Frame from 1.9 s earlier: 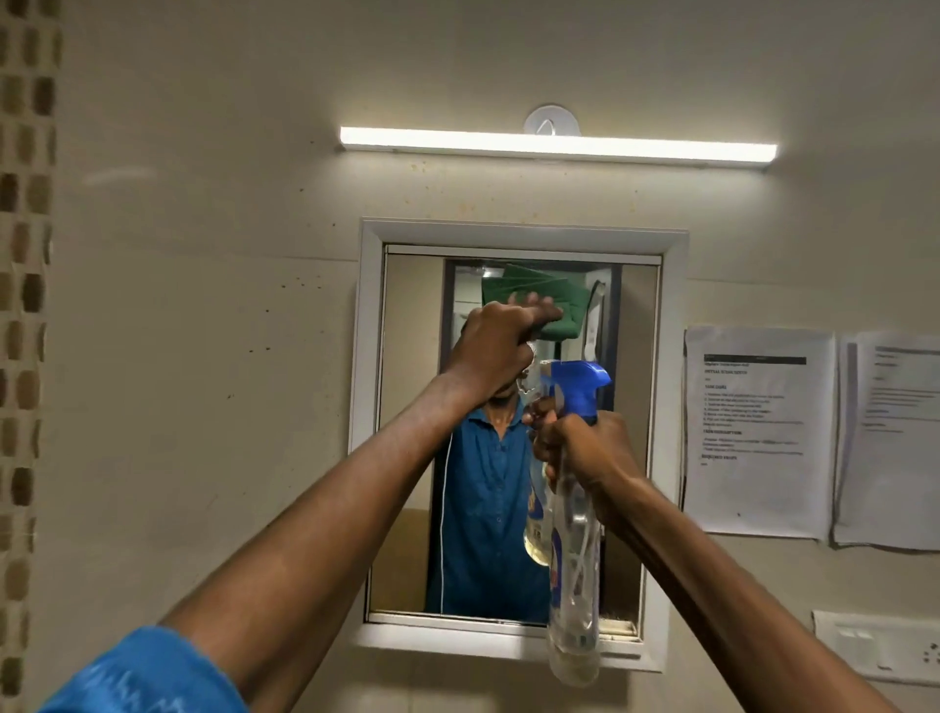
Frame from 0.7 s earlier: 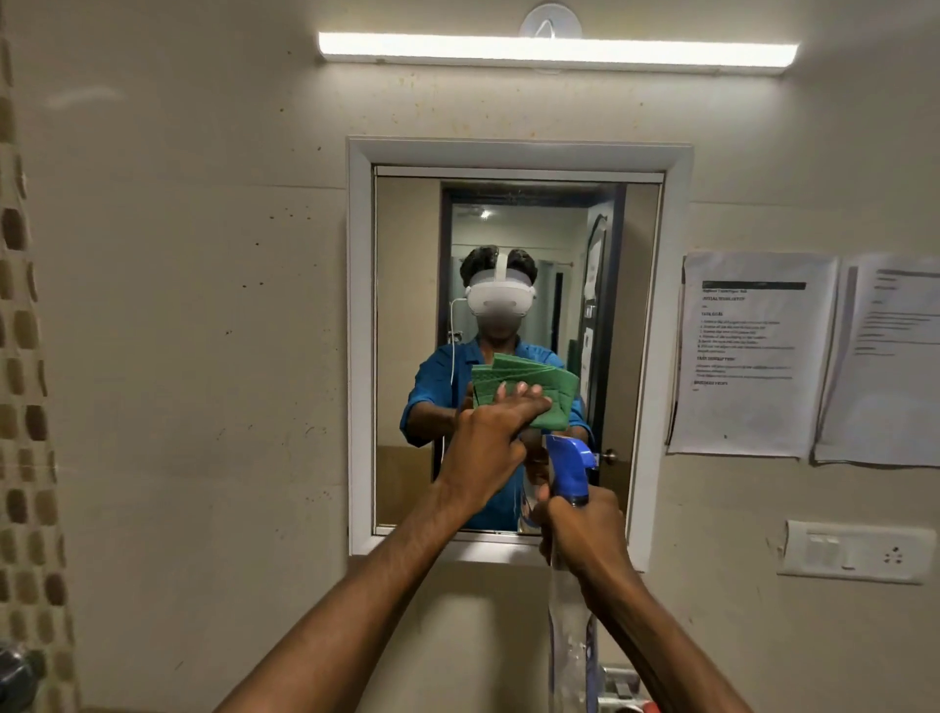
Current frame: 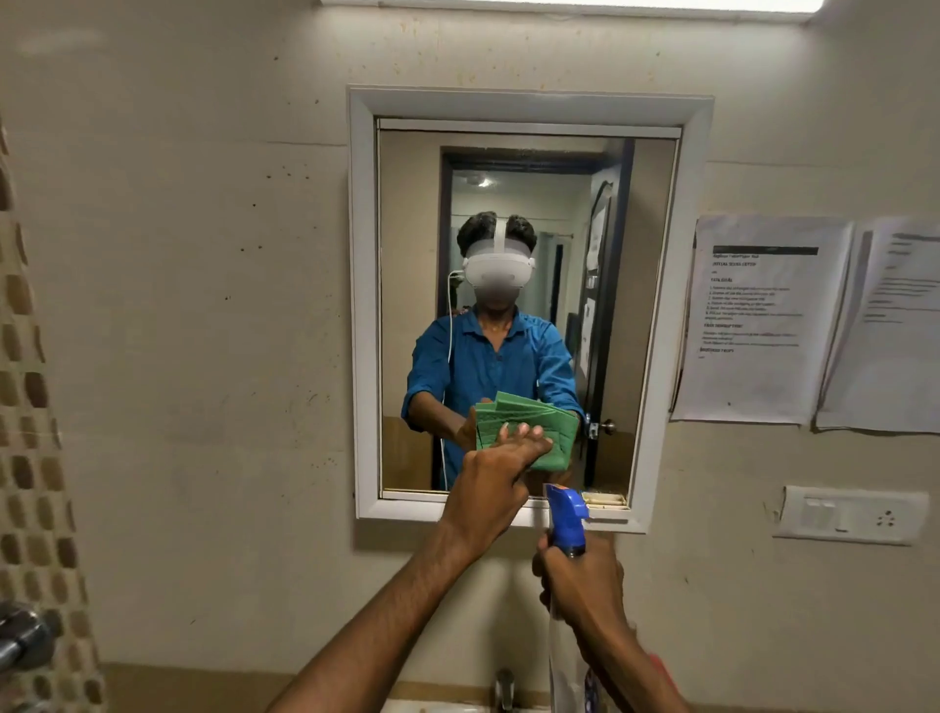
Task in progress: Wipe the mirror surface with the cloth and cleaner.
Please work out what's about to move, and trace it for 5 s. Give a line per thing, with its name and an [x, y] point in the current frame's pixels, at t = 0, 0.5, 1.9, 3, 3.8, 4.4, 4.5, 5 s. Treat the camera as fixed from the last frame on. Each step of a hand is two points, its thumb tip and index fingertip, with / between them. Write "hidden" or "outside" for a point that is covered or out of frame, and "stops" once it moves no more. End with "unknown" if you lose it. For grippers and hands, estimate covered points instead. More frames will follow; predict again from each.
green cleaning cloth: [526, 431] [528, 478] [450, 196] [458, 327] [457, 423] [460, 475] [459, 481] [417, 196]
clear spray bottle with blue nozzle: [568, 632] [570, 662] [516, 407] [509, 517] [507, 605] [514, 614] [517, 608] [524, 507]
left hand: [511, 471]/[548, 431] [505, 526]/[547, 482] [456, 231]/[480, 187] [472, 358]/[483, 322] [457, 460]/[483, 422] [459, 530]/[488, 479] [461, 542]/[489, 487] [387, 197]/[391, 174]
right hand: [541, 546]/[541, 555] [543, 601]/[544, 584] [483, 320]/[481, 320] [479, 455]/[480, 460] [476, 549]/[477, 543] [482, 599]/[481, 579] [482, 596]/[483, 582] [477, 486]/[487, 464]

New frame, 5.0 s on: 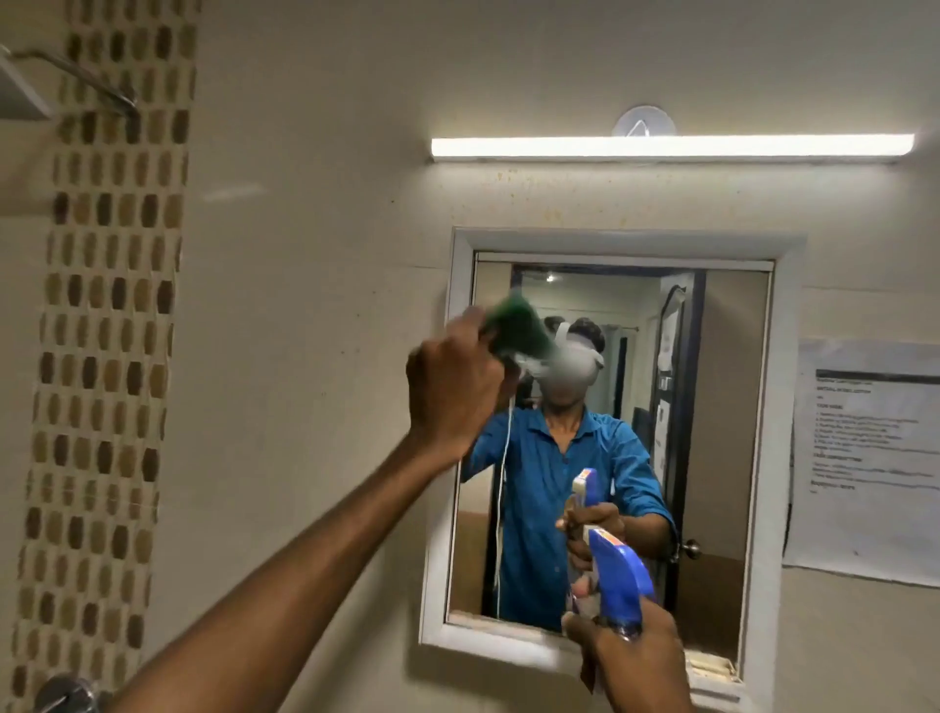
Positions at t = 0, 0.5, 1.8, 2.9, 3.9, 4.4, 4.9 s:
green cleaning cloth: [514, 328] [508, 295] [500, 394] [492, 524] hidden hidden hidden
clear spray bottle with blue nozzle: [617, 669] [543, 545] [542, 616] outside hidden hidden hidden
left hand: [488, 329]/[491, 307] [481, 336]/[515, 293] [491, 432]/[508, 394] [461, 570]/[492, 526] unknown
right hand: [560, 632]/[572, 605] [504, 473]/[512, 454] [510, 538]/[510, 533] [497, 671]/[496, 654] unknown

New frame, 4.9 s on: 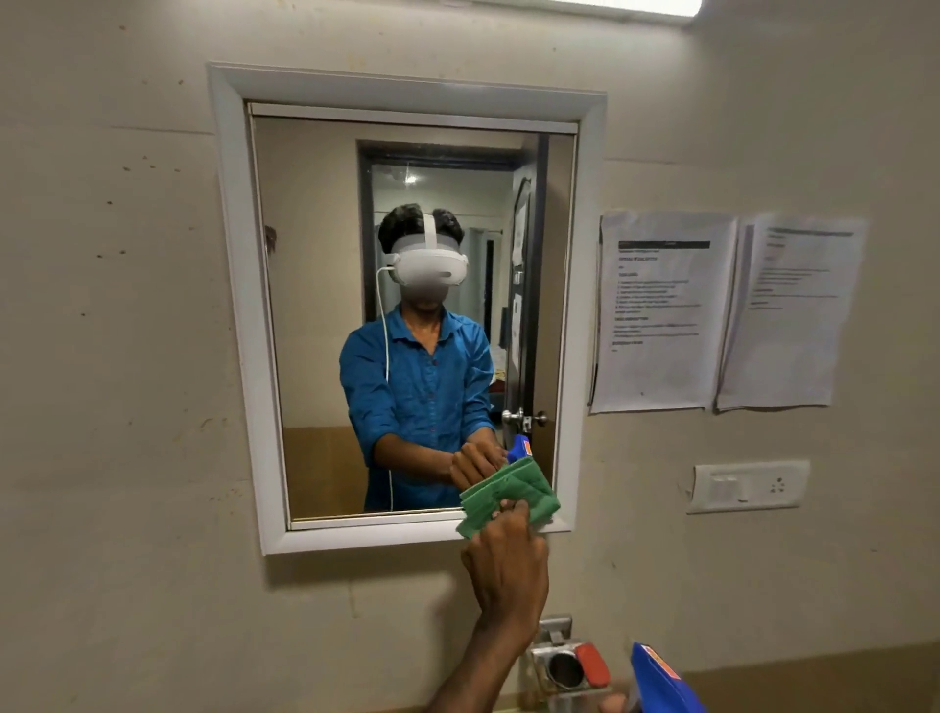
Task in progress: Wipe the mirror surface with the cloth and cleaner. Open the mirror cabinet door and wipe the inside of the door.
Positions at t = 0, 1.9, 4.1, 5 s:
clear spray bottle with blue nozzle: hidden hidden [381, 420] [172, 286]
mirrored cabinet door with white back: [416, 323] hidden [189, 362] [189, 362]

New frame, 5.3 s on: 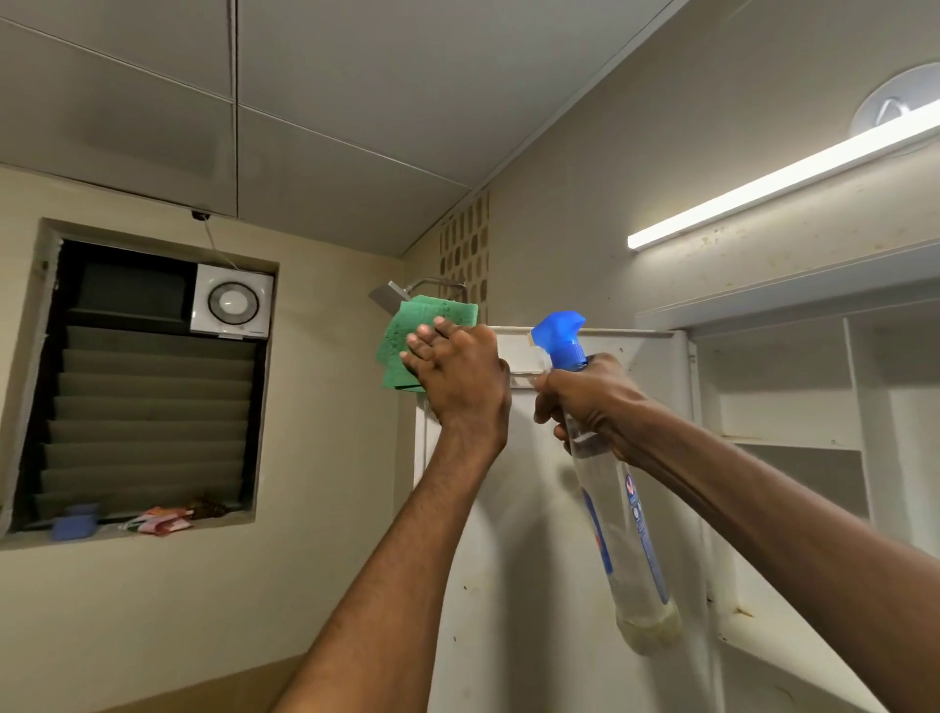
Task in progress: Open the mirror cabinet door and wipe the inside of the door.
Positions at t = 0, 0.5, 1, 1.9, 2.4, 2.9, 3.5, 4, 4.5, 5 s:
green cleaning cloth: [423, 338] [464, 340] [544, 336] [656, 330] [653, 355] [661, 406] [668, 477] [672, 546] [679, 636] [683, 704]
clear spray bottle with blue nozzle: [608, 488] [662, 492] [723, 502] [738, 528] [733, 575] [758, 662] outside outside outside outside
left hand: [474, 361]/[449, 327] [532, 343]/[522, 340] [606, 361]/[578, 352] [655, 365]/[656, 360] [661, 384]/[664, 374] [679, 441]/[681, 423] [678, 529]/[685, 488] [680, 604]/[691, 549] [683, 697]/[702, 631] outside/[707, 700]
right hand: [542, 408]/[545, 407] [603, 417]/[608, 401] [661, 427]/[659, 413] [677, 445]/[679, 428] [675, 485]/[676, 466] [691, 551]/[699, 540] [702, 638]/[703, 629] outside outside outside

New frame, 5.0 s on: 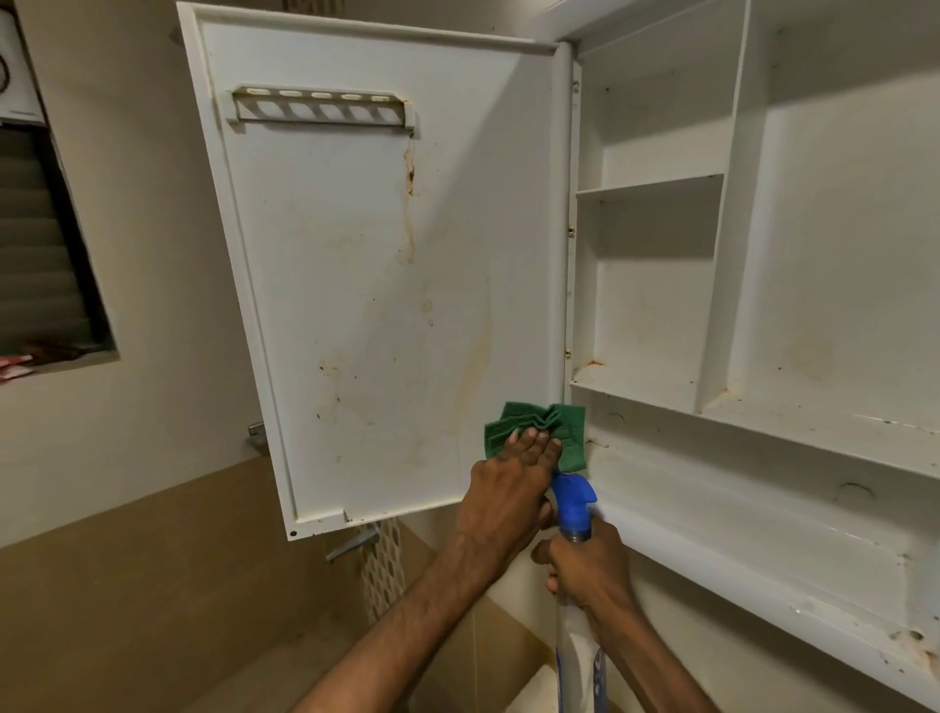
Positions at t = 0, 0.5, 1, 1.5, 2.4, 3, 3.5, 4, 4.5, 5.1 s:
green cleaning cloth: [536, 435] [517, 339] [493, 214] [461, 48] [467, 139] [473, 217] [479, 295] [484, 379] [494, 452] [518, 464]
clear spray bottle with blue nozzle: [579, 625] [561, 546] [541, 455] [518, 351] [531, 389] [538, 460] [542, 519] [549, 585] [561, 615] [641, 525]

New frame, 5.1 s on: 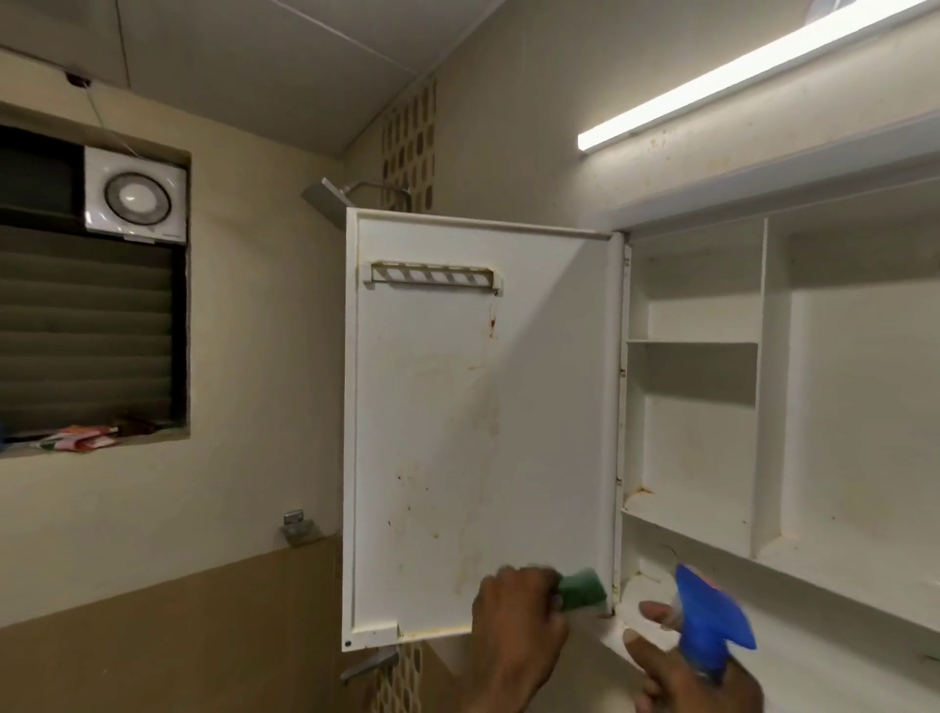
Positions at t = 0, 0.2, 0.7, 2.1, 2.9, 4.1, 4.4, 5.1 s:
green cleaning cloth: [573, 591] [561, 413] [537, 282] [548, 289] [485, 317] [410, 298] [402, 319] [400, 385]
clear spray bottle with blue nozzle: [702, 676] [672, 630] [538, 505] [497, 444] [517, 508] [431, 529] [430, 544] [426, 628]
left hand: [552, 597]/[563, 573] [534, 414]/[541, 419] [496, 296]/[542, 288] [506, 272]/[537, 281] [440, 325]/[499, 309] [377, 314]/[419, 286] [371, 346]/[413, 309] [364, 419]/[410, 376]
right hand: [618, 652]/[631, 626] [603, 576]/[617, 542] [496, 405]/[505, 379] [490, 366]/[486, 354] [492, 426]/[494, 405] [398, 439]/[400, 428] [401, 449]/[407, 442] [374, 520]/[405, 525]

